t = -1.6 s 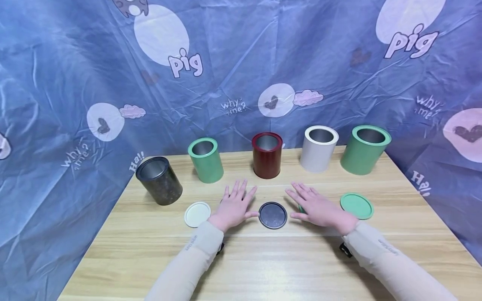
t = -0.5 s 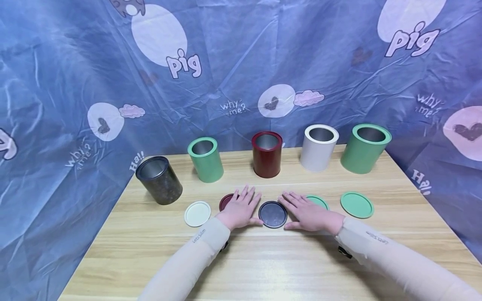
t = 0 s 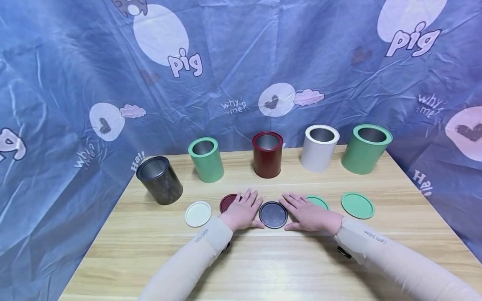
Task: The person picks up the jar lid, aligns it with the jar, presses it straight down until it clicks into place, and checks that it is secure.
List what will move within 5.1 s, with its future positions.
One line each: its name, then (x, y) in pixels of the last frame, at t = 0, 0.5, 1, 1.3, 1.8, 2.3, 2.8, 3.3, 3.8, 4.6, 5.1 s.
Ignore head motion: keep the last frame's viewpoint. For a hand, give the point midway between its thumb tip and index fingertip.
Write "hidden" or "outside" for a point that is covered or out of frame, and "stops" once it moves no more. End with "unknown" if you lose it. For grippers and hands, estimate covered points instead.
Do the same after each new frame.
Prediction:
black round lid: (273, 215) (273, 215) (273, 215) (273, 215) (274, 215) (271, 211) (262, 202) (246, 197) (221, 189) (180, 173) (163, 164)
left hand: (269, 213) (269, 214) (270, 216) (270, 216) (270, 217) (268, 212) (258, 204) (241, 201) (215, 192) (173, 178) (157, 170)
right hand: (288, 215) (287, 215) (286, 214) (286, 215) (287, 216) (284, 211) (276, 201) (259, 197) (235, 187) (193, 171) (175, 161)

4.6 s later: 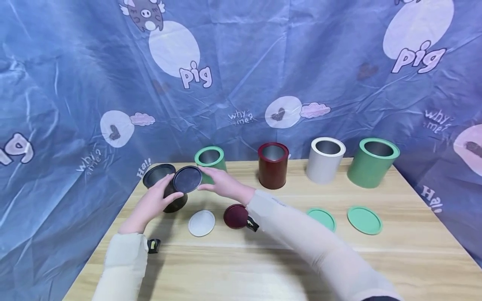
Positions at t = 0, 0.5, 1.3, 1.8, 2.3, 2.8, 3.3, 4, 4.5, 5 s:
black round lid: (187, 180) (170, 171) (160, 172) stops
left hand: (180, 185) (164, 176) (154, 176) stops
right hand: (199, 178) (182, 168) (173, 169) stops

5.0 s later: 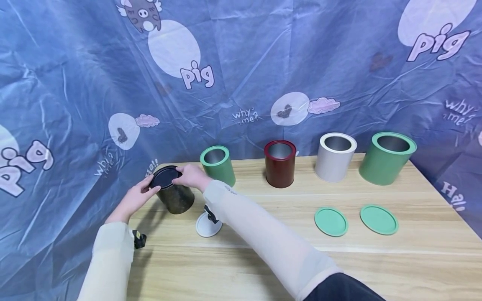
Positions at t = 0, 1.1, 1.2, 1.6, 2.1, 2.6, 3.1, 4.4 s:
left hand: (158, 181) (159, 182) (158, 183) (158, 182) (158, 183) (155, 181) (161, 177) (240, 184)
right hand: (175, 175) (176, 176) (175, 176) (176, 176) (175, 176) (180, 171) (195, 171) (295, 186)

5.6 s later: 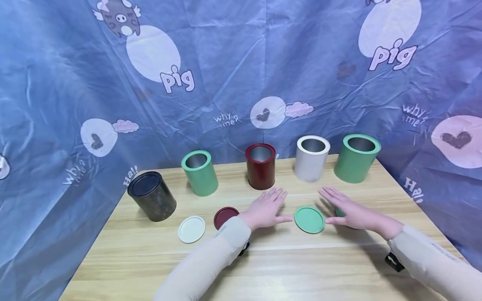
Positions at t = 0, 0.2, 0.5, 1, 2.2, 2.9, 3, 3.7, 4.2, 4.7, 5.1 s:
left hand: (295, 207) (302, 210) (307, 215) (307, 220) stops
right hand: (329, 208) (332, 210) (334, 214) (330, 219) (324, 221) stops

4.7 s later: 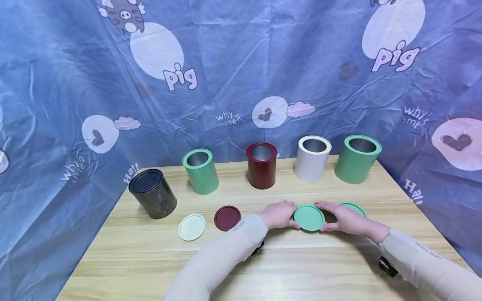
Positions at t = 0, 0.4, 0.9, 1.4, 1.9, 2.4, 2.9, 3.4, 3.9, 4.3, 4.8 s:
smaller green round lid: (309, 217) (308, 215) (307, 207) (305, 197) (294, 185) (275, 173) (251, 163) (229, 155) (215, 152) (209, 153) (200, 152)
left hand: (306, 220) (305, 220) (303, 208) (301, 198) (291, 186) (271, 174) (246, 164) (223, 158) (209, 155) (203, 155) (194, 154)
right hand: (323, 219) (323, 217) (322, 208) (320, 197) (309, 185) (290, 171) (266, 162) (244, 154) (229, 150) (222, 150) (213, 149)

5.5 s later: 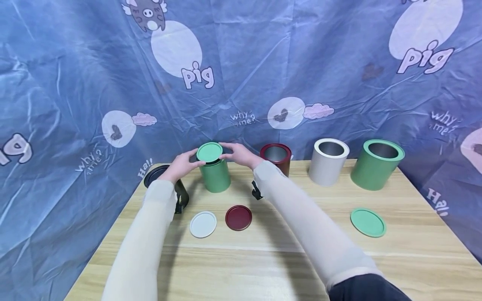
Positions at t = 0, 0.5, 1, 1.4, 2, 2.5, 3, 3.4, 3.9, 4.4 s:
right hand: (222, 150) (224, 151) (223, 154) (223, 155) stops

